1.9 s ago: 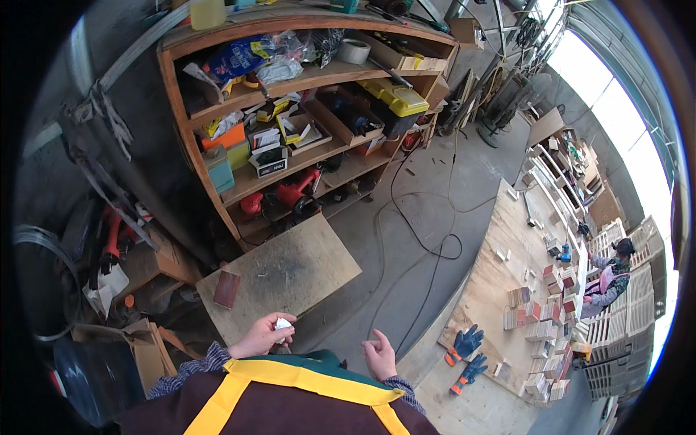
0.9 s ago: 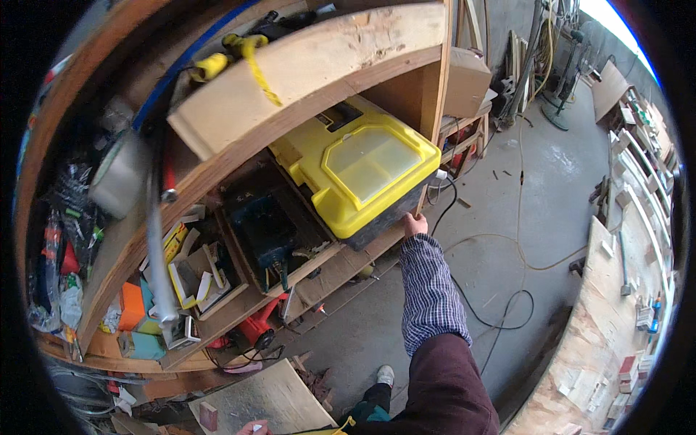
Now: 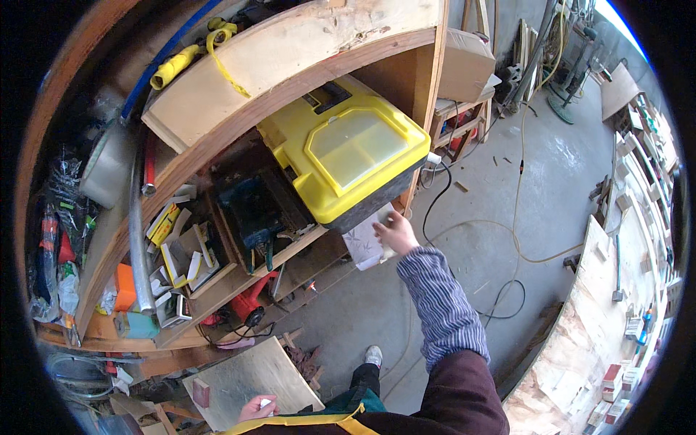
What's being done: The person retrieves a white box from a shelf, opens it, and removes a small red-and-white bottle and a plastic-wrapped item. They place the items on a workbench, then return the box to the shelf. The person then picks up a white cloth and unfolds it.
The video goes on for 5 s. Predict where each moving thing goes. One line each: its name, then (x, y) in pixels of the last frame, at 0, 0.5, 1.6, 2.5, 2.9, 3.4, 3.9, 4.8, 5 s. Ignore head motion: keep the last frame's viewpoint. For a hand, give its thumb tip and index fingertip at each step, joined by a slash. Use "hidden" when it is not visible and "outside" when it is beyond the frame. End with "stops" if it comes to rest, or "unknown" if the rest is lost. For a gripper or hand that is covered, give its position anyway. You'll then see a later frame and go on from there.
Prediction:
white box lid with red cross: (370, 239) (381, 237) outside outside outside outside outside outside hidden
small white tissue wad: (265, 403) (262, 408) outside outside outside outside hidden hidden hidden
left hand: (271, 404)/(271, 399) (266, 409)/(267, 404) outside outside outside outside outside unknown
right hand: (372, 225)/(376, 217) (358, 226)/(356, 233) unknown

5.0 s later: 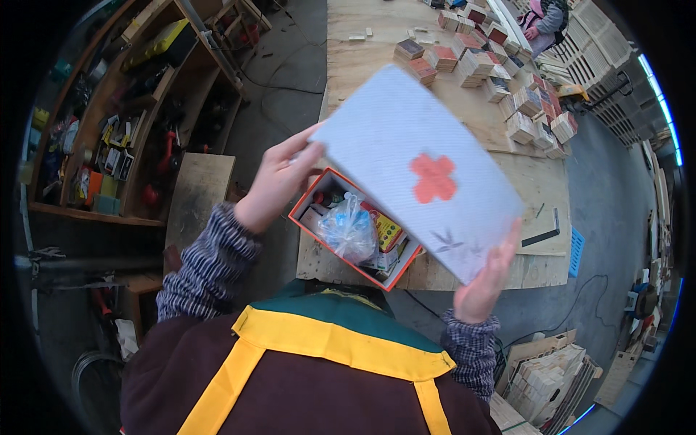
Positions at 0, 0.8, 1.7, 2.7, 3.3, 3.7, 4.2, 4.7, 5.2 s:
white box lid with red cross: (422, 172) (462, 225) (468, 224) stops
clear plastic bag of blue and white supplies: (348, 228) (348, 228) (295, 185) (350, 221) (358, 224) (348, 218) stops
red and yellow medicine carton: (386, 231) (386, 231) (373, 225) (421, 240) (435, 239) (437, 234) (308, 244) (195, 274) (221, 274)
left hand: (321, 149)/(331, 130) (383, 227)/(391, 207) (267, 185)/(265, 179) (334, 222)/(337, 216) (348, 226)/(355, 201) (377, 249)/(377, 209) (342, 276)/(283, 227) (233, 269)/(185, 250) (236, 282)/(208, 261)
right hand: (494, 249)/(515, 220) (488, 268)/(496, 265) (384, 236)/(403, 228) (450, 261)/(466, 247) (467, 262)/(474, 246) (463, 260)/(469, 239) (339, 265)/(361, 236) (235, 290)/(214, 281) (245, 268)/(241, 239)

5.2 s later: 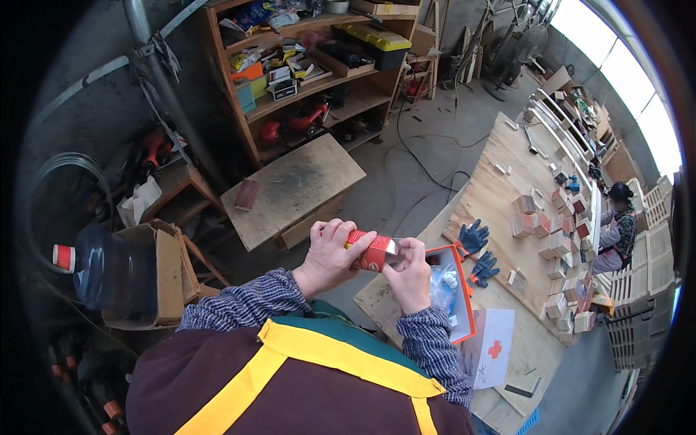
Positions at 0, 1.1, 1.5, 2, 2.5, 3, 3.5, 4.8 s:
red and yellow medicine carton: (370, 250) (337, 164) (288, 201) (285, 185) (279, 185) stops
small red-and-white spray bottle: hidden (419, 231) (379, 183) (326, 133) (324, 152) (350, 191) (365, 176) (341, 180)
clear plastic tray: hidden (416, 224) (373, 173) (330, 128) (332, 149) (361, 193) (369, 175) (335, 184)
left hand: (356, 264)/(373, 233) (333, 188)/(317, 139) (294, 206)/(275, 188) (294, 192)/(286, 171) (324, 143)/(335, 143) (351, 173)/(364, 181) (354, 164)/(377, 177) (339, 175)/(348, 179)
right hand: (381, 261)/(403, 241) (436, 259)/(473, 258) (388, 212)/(411, 202) (333, 150)/(335, 138) (327, 176)/(328, 162) (374, 178)/(399, 160) (357, 187)/(383, 170) (330, 187)/(349, 168)

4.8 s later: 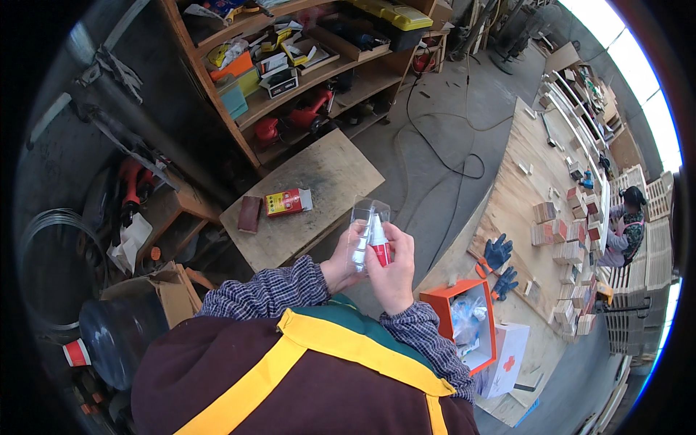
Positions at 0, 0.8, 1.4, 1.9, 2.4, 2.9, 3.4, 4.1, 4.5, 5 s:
small red-and-white spray bottle: (380, 241) (389, 237) (367, 238) (403, 244) (424, 301) (404, 291) (392, 277) (381, 284) (381, 288) (389, 277)
clear plastic tray: (368, 234) (334, 237) (314, 237) (298, 236) stops
left hand: (373, 223)/(383, 228) (328, 235)/(326, 232) (297, 229)/(292, 215) (406, 260)/(414, 246) (424, 314)/(435, 303) (411, 285)/(414, 291) (399, 254)/(398, 290) (392, 237)/(381, 296) (389, 234)/(378, 302) (390, 248)/(407, 272)
right hand: (367, 250)/(389, 225) (393, 231)/(392, 224) (372, 234)/(371, 225) (421, 262)/(441, 230) (508, 300)/(518, 268) (456, 303)/(444, 295) (425, 300)/(425, 283) (417, 289)/(413, 268) (416, 294)/(412, 273) (421, 287)/(422, 267)

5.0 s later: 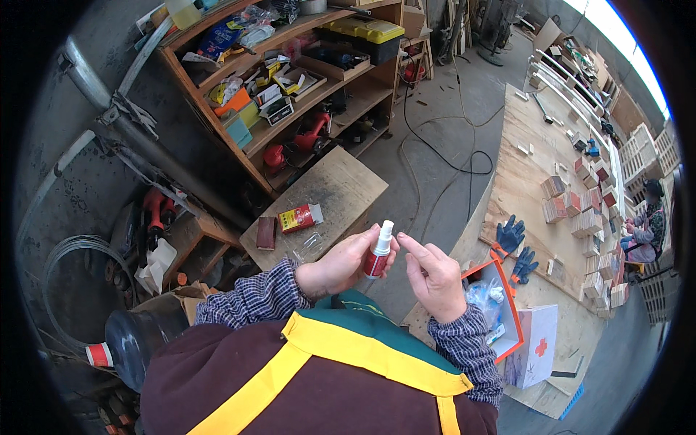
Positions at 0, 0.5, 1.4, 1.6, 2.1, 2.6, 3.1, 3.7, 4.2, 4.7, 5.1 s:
small red-and-white spray bottle: (378, 251) (372, 252) (372, 256) (373, 256) (373, 256) (373, 255) (393, 249) (397, 251) (380, 250) (348, 241) (341, 234)
left hand: (375, 224)/(396, 246) (363, 211)/(387, 251) (383, 229)/(378, 266) (384, 230)/(379, 266) (384, 231)/(382, 264) (382, 230)/(382, 262) (397, 258)/(404, 255) (404, 262)/(408, 257) (389, 260)/(395, 242) (352, 252)/(347, 225) (318, 268)/(311, 253)
right hand: (410, 257)/(403, 234) (410, 259)/(403, 235) (407, 261)/(396, 242) (407, 261)/(396, 242) (407, 261)/(396, 242) (407, 261)/(398, 243) (434, 245)/(427, 226) (412, 243)/(413, 215) (388, 239)/(405, 208) (346, 244)/(365, 216) (343, 238)/(362, 212)

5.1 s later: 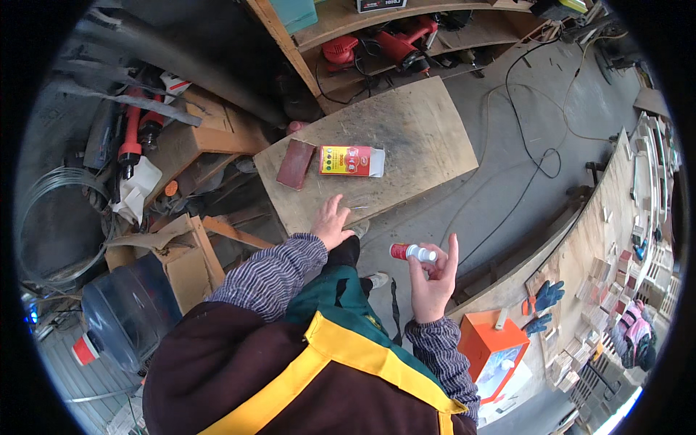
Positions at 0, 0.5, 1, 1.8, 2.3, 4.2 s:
red and yellow medicine carton: (348, 161) (348, 161) (348, 161) (348, 161) (348, 161) (443, 273)
small red-and-white spray bottle: (412, 252) (443, 284) (488, 360) (507, 393) (493, 396) (464, 322)
clear plastic tray: (350, 209) (410, 231) (460, 322) (484, 331) (489, 345) (474, 316)
left hand: (351, 233)/(348, 211) (388, 227)/(394, 243) (446, 307)/(453, 333) (471, 357)/(482, 294) (478, 357)/(465, 345) (419, 285)/(461, 258)
right hand: (412, 260)/(454, 235) (442, 293)/(492, 268) (487, 368)/(539, 347) (499, 400)/(547, 391) (494, 398)/(548, 384) (505, 322)/(516, 285)

